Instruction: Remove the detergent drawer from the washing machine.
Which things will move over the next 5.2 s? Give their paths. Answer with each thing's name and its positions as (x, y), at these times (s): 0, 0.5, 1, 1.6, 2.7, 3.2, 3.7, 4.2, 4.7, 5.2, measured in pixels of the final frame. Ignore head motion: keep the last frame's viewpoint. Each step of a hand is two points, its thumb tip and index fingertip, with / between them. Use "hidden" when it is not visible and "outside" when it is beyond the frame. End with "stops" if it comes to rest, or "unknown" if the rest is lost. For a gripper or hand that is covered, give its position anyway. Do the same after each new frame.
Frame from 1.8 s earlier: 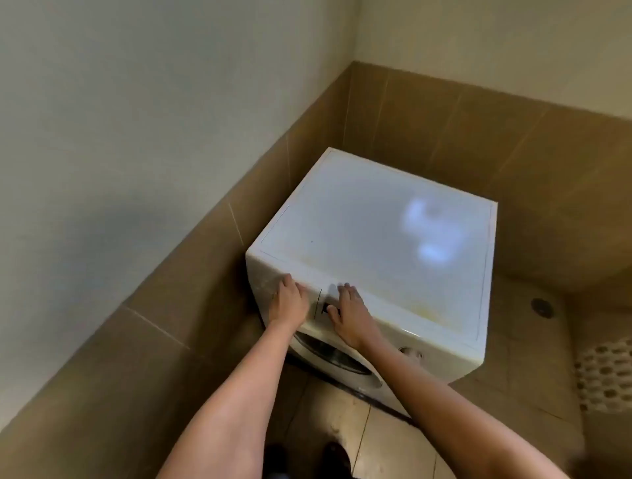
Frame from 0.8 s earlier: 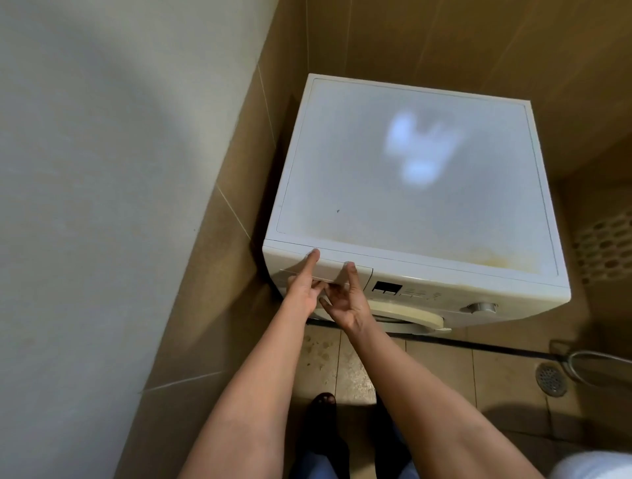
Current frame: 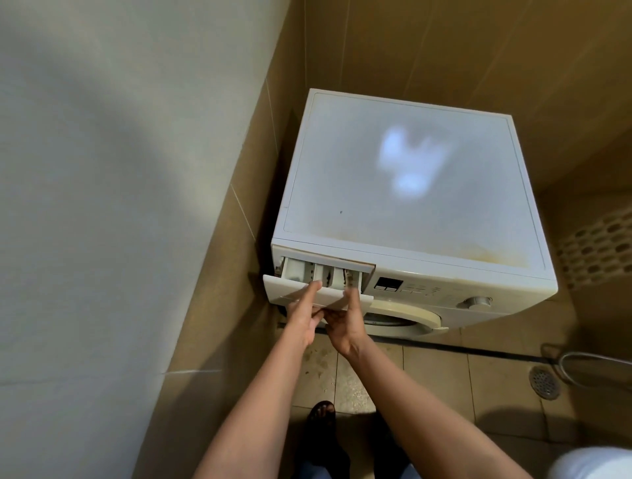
white detergent drawer with blue insert: (320, 281) (317, 295) (316, 302) (317, 301) (315, 302) (315, 301) (314, 301) (314, 302) (315, 316) (319, 326)
left hand: (325, 287)/(313, 292) (318, 320)/(305, 321) (316, 328)/(302, 327) (319, 329)/(306, 330) (318, 326)/(309, 328) (313, 324)/(303, 326) (311, 326)/(306, 325) (313, 325)/(309, 323) (310, 353)/(306, 343) (316, 368)/(314, 357)
right hand: (342, 289)/(322, 298) (336, 325)/(322, 331) (335, 330)/(319, 347) (331, 287)/(338, 302) (321, 276)/(336, 280) (321, 274)/(337, 281) (320, 275)/(336, 281) (321, 274)/(336, 281) (313, 294)/(335, 289) (323, 305)/(336, 309)

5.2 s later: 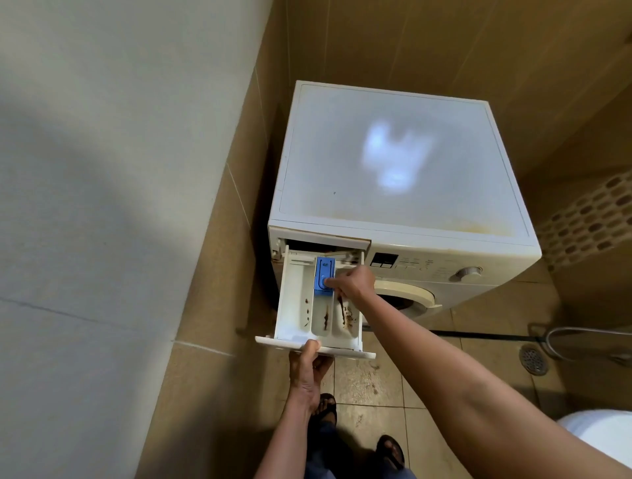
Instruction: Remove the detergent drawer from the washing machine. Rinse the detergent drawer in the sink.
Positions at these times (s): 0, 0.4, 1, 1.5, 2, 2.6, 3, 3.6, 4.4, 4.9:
white detergent drawer with blue insert: (320, 305) (334, 324) (482, 390) outside outside hidden hidden hidden hidden hidden
left hand: (320, 340)/(317, 334) (335, 365)/(325, 354) (497, 454)/(458, 413) outside outside unknown
right hand: (323, 284)/(336, 287) (380, 286)/(378, 294) (537, 413)/(536, 403) outside outside unknown

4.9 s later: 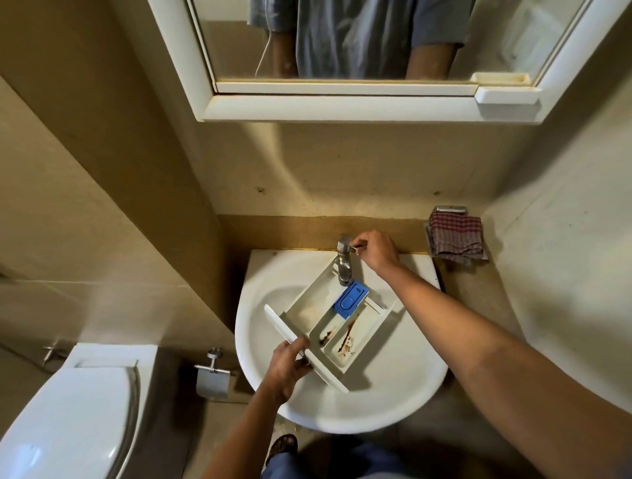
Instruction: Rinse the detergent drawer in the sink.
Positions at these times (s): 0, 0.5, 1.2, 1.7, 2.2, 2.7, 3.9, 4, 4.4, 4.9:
white detergent drawer with blue insert: (331, 323) (326, 324) (307, 327) (311, 331) (323, 337) (326, 330) (324, 325) stops
left hand: (311, 345)/(312, 342) (304, 340)/(307, 343) (287, 322)/(275, 332) (285, 329)/(280, 341) (301, 322)/(301, 342) (308, 319)/(304, 330) (300, 314)/(299, 321) (303, 314)/(298, 324) (304, 313)/(287, 318) (300, 308)/(284, 320)
right hand: (359, 250)/(352, 244) (360, 249)/(352, 242) (358, 248)/(351, 241) (359, 283)/(354, 278) (346, 298)/(360, 275) (328, 309)/(330, 283) (334, 308)/(350, 316) (326, 308)/(333, 303) (327, 309)/(338, 323) (364, 320)/(353, 318)

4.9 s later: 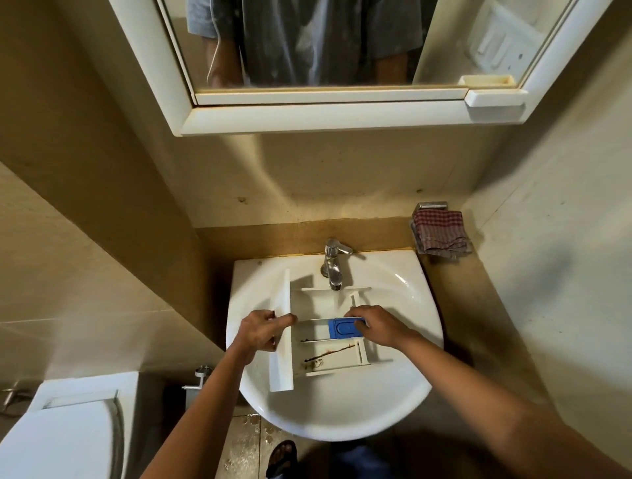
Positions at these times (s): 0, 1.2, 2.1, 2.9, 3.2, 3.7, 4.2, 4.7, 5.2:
white detergent drawer with blue insert: (318, 331) (297, 342) (318, 329) (332, 329) (335, 323) (329, 328) (324, 334) (316, 335) (327, 349)
left hand: (296, 319)/(280, 332) (291, 343)/(264, 356) (300, 358)/(297, 370) (310, 348)/(311, 364) (309, 346)/(316, 360) (306, 357)/(307, 367) (283, 358)/(284, 352) (288, 349)/(285, 365) (301, 363)/(301, 373)
right hand: (360, 322)/(348, 321) (344, 326)/(333, 314) (354, 308)/(361, 302) (366, 294)/(366, 290) (358, 286)/(355, 277) (368, 318)/(355, 308) (353, 327)/(342, 320) (353, 322)/(337, 314) (359, 326)/(345, 326)

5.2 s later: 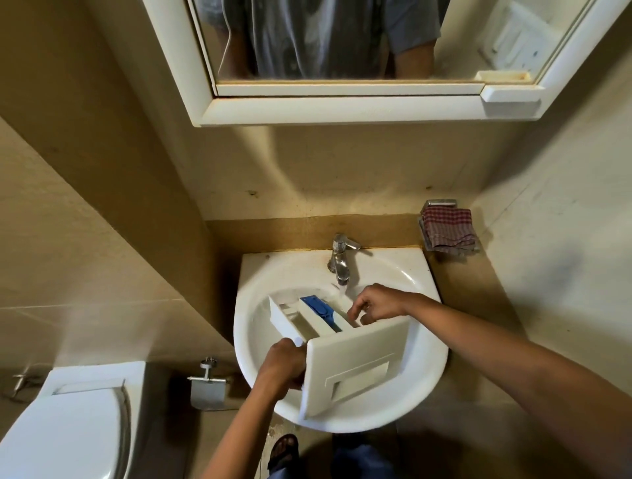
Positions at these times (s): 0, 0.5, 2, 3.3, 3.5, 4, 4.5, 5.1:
white detergent drawer with blue insert: (334, 341) (349, 344) (338, 318) (334, 321) (335, 320) (326, 328) (318, 323) (322, 310)
left hand: (308, 353)/(307, 363) (335, 371)/(339, 376) (349, 350)/(346, 361) (330, 351)/(335, 367) (327, 356)/(329, 371) (299, 354)/(300, 371) (301, 355)/(303, 373) (324, 340)/(331, 362)
right hand: (364, 320)/(350, 319) (370, 305)/(357, 309) (372, 309)/(357, 289) (360, 317)/(345, 313) (357, 309)/(347, 294) (369, 316)/(357, 310) (370, 316)/(365, 323) (370, 296)/(372, 292)

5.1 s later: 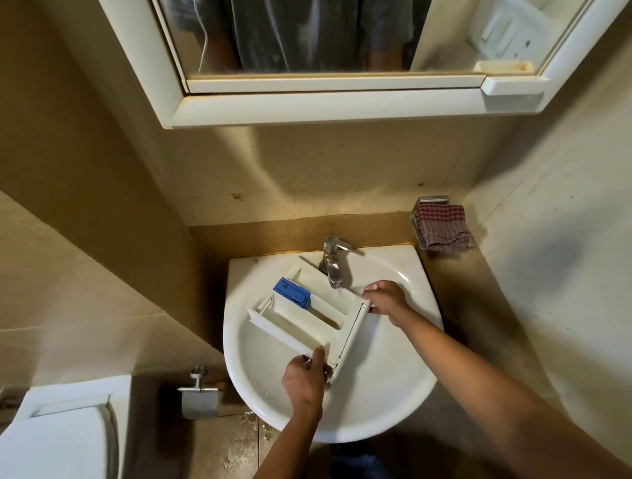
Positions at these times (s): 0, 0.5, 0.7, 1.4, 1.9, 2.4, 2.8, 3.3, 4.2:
white detergent drawer with blue insert: (315, 315) (325, 305) (328, 304) (324, 306) (326, 310) (339, 324) (347, 326) (353, 329) (319, 328)
left hand: (318, 348)/(326, 371) (343, 321)/(355, 346) (349, 319)/(360, 344) (340, 328)/(350, 353) (343, 332)/(353, 352) (357, 364)/(364, 373) (365, 368)/(374, 370) (370, 368)/(380, 367) (335, 377)/(340, 389)
right hand: (364, 297)/(365, 293) (366, 266)/(371, 273) (367, 267)/(372, 272) (370, 274)/(381, 282) (370, 275)/(375, 280) (374, 281)/(383, 284) (380, 277)/(392, 274) (387, 272)/(404, 268) (374, 296)/(378, 291)

